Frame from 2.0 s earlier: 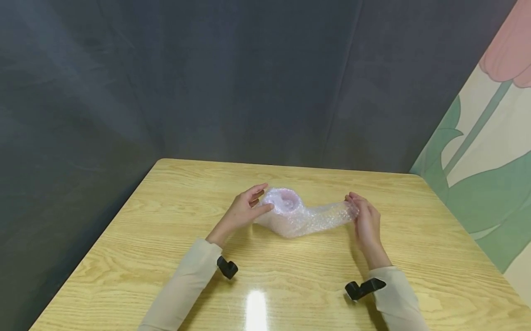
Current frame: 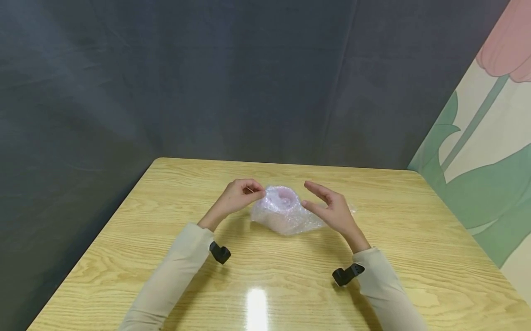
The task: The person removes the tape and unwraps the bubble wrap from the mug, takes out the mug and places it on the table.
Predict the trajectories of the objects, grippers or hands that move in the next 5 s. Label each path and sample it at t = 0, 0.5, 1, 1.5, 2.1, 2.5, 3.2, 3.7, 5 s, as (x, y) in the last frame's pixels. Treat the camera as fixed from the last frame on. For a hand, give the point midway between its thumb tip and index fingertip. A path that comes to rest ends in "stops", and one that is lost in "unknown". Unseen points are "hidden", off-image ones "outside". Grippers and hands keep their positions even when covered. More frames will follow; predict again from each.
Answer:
right hand: (311, 193) (300, 199) (297, 201) stops

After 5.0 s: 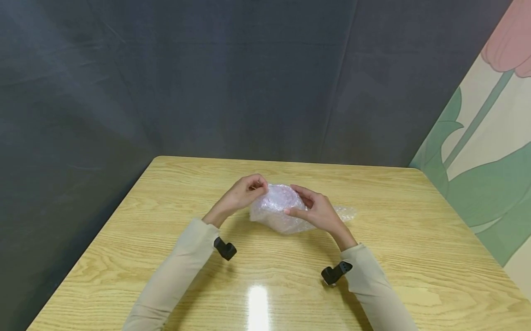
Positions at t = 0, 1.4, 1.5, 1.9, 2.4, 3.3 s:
left hand: (273, 190) (280, 192) (280, 192) (278, 191) (274, 190) (287, 181)

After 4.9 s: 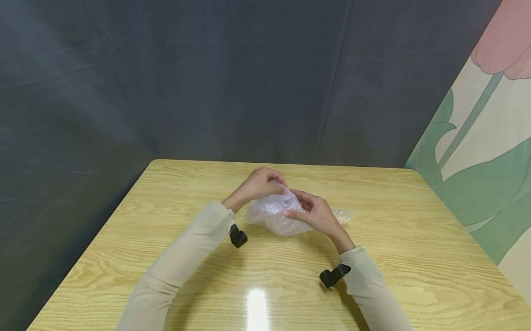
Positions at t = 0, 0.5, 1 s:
left hand: (292, 189) (290, 185) (287, 179)

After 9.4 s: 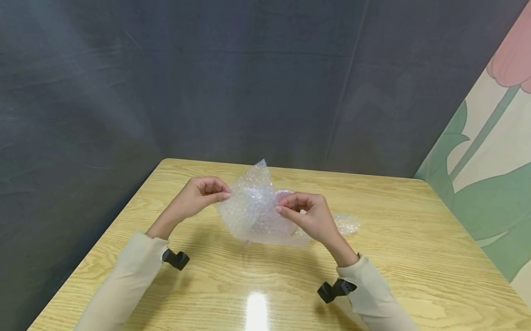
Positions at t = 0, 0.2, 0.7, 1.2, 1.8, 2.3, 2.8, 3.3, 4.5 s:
clear bubble wrap sheet: (261, 211) (260, 211) (257, 215) (252, 221) (248, 229) (248, 233) (250, 238) (250, 240) (249, 245)
left hand: (234, 195) (233, 197) (229, 203) (223, 212) (216, 229) (211, 242) (205, 254) (204, 261) (199, 279)
right hand: (285, 209) (284, 211) (282, 217) (277, 226) (271, 241) (269, 252) (265, 266) (263, 274) (262, 290)

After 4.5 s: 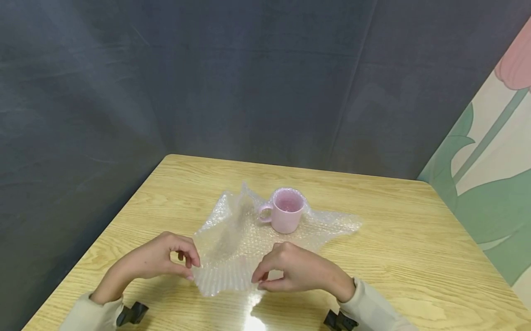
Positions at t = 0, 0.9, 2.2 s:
left hand: (201, 273) (215, 256) (270, 199)
right hand: (263, 286) (269, 274) (291, 219)

